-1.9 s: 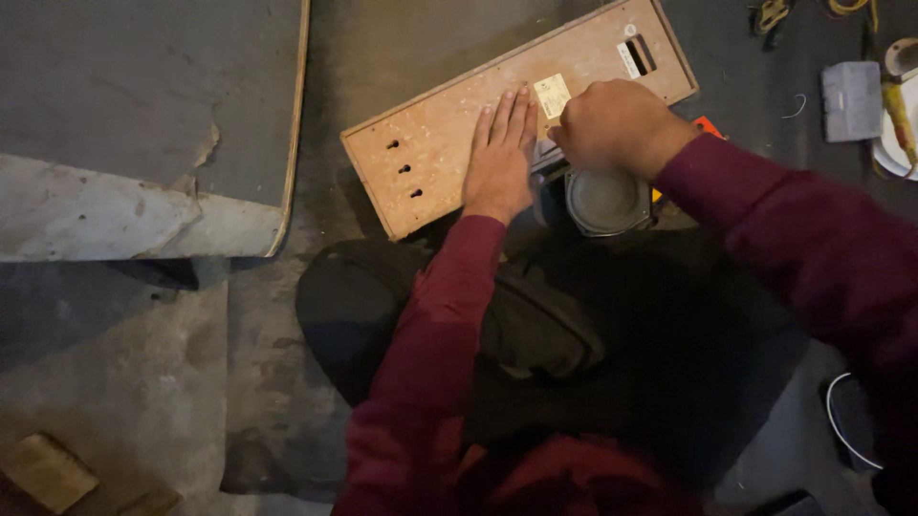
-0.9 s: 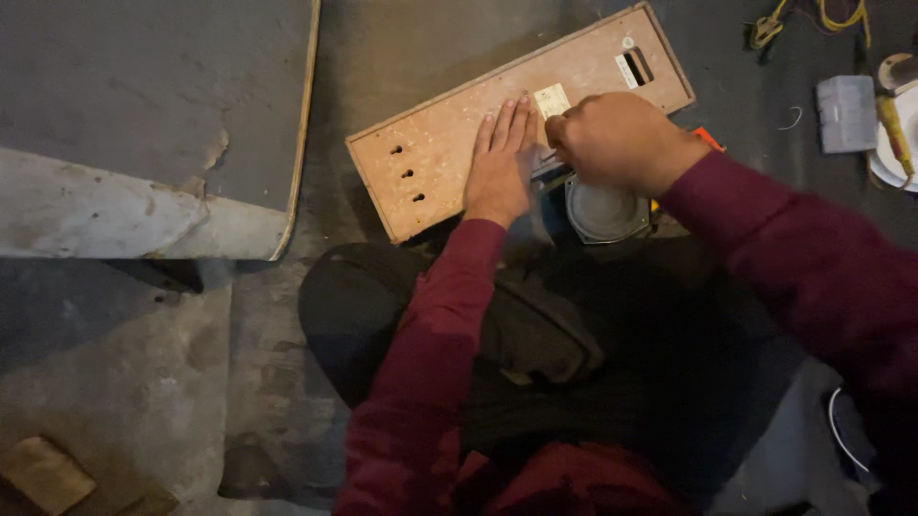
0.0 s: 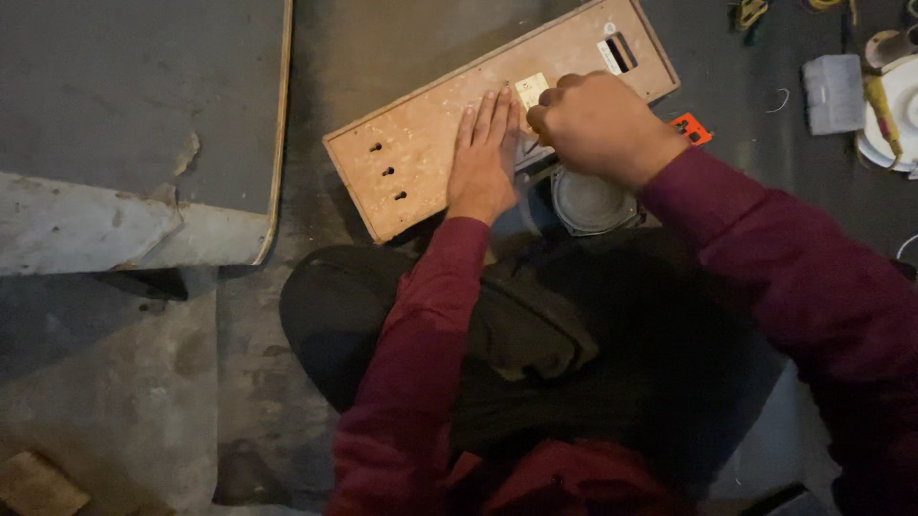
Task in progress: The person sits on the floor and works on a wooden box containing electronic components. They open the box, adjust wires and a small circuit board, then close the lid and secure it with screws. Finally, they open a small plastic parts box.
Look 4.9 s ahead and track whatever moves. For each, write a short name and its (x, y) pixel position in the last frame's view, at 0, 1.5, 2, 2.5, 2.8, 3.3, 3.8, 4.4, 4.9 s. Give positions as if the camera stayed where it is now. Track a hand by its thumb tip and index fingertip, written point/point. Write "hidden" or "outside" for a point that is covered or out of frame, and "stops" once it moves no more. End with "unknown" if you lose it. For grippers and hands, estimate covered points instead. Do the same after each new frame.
green-handled screwdriver: (539, 138) hidden hidden hidden (539, 140) (540, 134) (541, 128) (548, 143) (554, 154)
left hand: (512, 179)/(512, 99) (511, 169)/(513, 97) (514, 178)/(515, 99) (514, 161)/(520, 91) (514, 173)/(518, 96) (518, 164)/(521, 93) (519, 173)/(514, 96) (517, 169)/(517, 96) (549, 132)/(548, 122)
right hand: (555, 132)/(550, 123) (536, 141)/(559, 132) (558, 149)/(541, 125) (535, 142)/(558, 130) (564, 139)/(547, 127) (543, 150)/(540, 124) (557, 142)/(547, 129) (536, 138)/(570, 135) (568, 150)/(555, 151)

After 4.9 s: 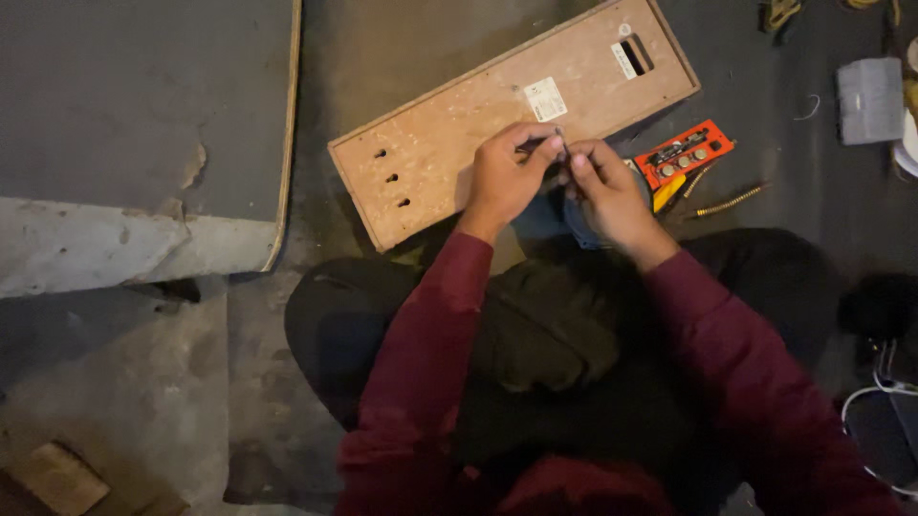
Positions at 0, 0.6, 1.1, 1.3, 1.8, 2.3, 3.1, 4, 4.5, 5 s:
clear plastic bit case: (869, 100) (869, 100) (869, 100) (869, 100) (869, 100) (898, 95) (806, 73) (541, 124) (527, 135) (552, 141)
green-handled screwdriver: (565, 161) (566, 172) (583, 172) (590, 177) (612, 191) (634, 205) stops
left hand: (558, 142)/(558, 131) (563, 146)/(569, 140) (583, 163)/(585, 149) (602, 176)/(603, 160) (684, 146)/(688, 132) (775, 171)/(796, 145) (769, 139)/(772, 64) (537, 175)/(533, 93) (538, 153)/(533, 93) (536, 188)/(518, 74)
right hand: (579, 159)/(565, 160) (573, 169)/(569, 162) (570, 184)/(585, 161) (590, 188)/(594, 166) (670, 166)/(679, 145) (812, 137)/(876, 111) (755, 128)/(821, 86) (549, 161)/(545, 119) (542, 150)/(552, 123) (569, 127)/(581, 104)

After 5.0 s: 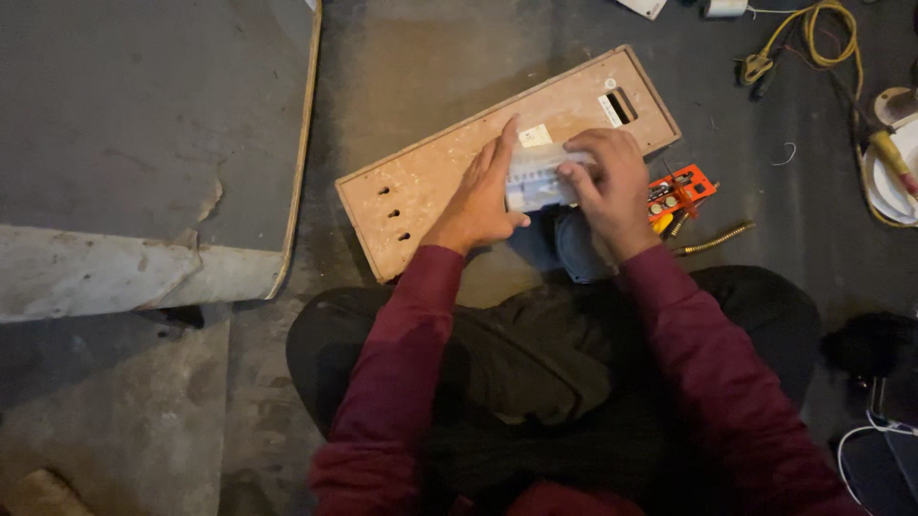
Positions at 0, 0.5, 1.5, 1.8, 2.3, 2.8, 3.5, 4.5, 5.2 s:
green-handled screwdriver: (629, 238) (629, 238) (629, 238) (629, 238) (629, 238) (629, 238) (629, 238) (598, 188) (567, 194)
round black speaker driver: (591, 242) (591, 242) (591, 242) (591, 242) (589, 236) (588, 229) (710, 163) (700, 171) (700, 171)
left hand: (531, 222)/(513, 117) (504, 147)/(489, 125) (497, 152)/(475, 128) (498, 150)/(478, 127) (498, 152)/(480, 126) (499, 150)/(481, 125) (500, 151)/(483, 125) (501, 158)/(479, 117) (558, 167)/(550, 155)
right hand: (562, 166)/(572, 145) (587, 161)/(591, 151) (585, 176)/(591, 173) (621, 190)/(630, 179) (564, 269)/(610, 184) (552, 259)/(606, 184) (645, 188)/(666, 173) (614, 181)/(595, 180) (570, 206)/(566, 186)

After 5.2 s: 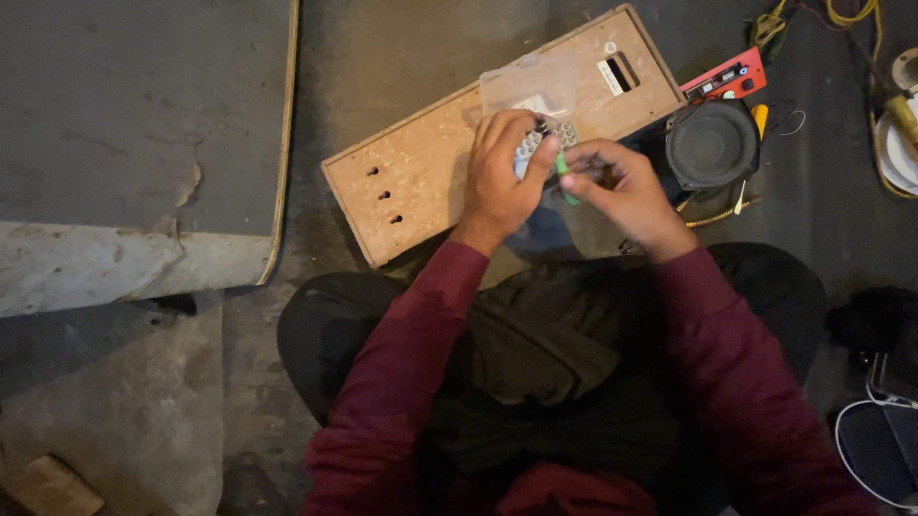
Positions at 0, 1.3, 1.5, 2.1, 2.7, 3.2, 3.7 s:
clear plastic bit case: (536, 142) (545, 142) (542, 141) (552, 154) (550, 154) (559, 156) (559, 158)
left hand: (553, 140)/(544, 126) (509, 127)/(503, 120) (511, 141)/(497, 117) (535, 187)/(531, 117) (534, 188)/(530, 116) (547, 179)/(526, 122) (535, 131)/(525, 104)
right hand: (567, 181)/(562, 159) (700, 95)/(694, 95) (600, 130)/(602, 123) (540, 160)/(543, 146) (553, 168)/(541, 142) (600, 139)/(609, 120) (603, 139)/(599, 119)

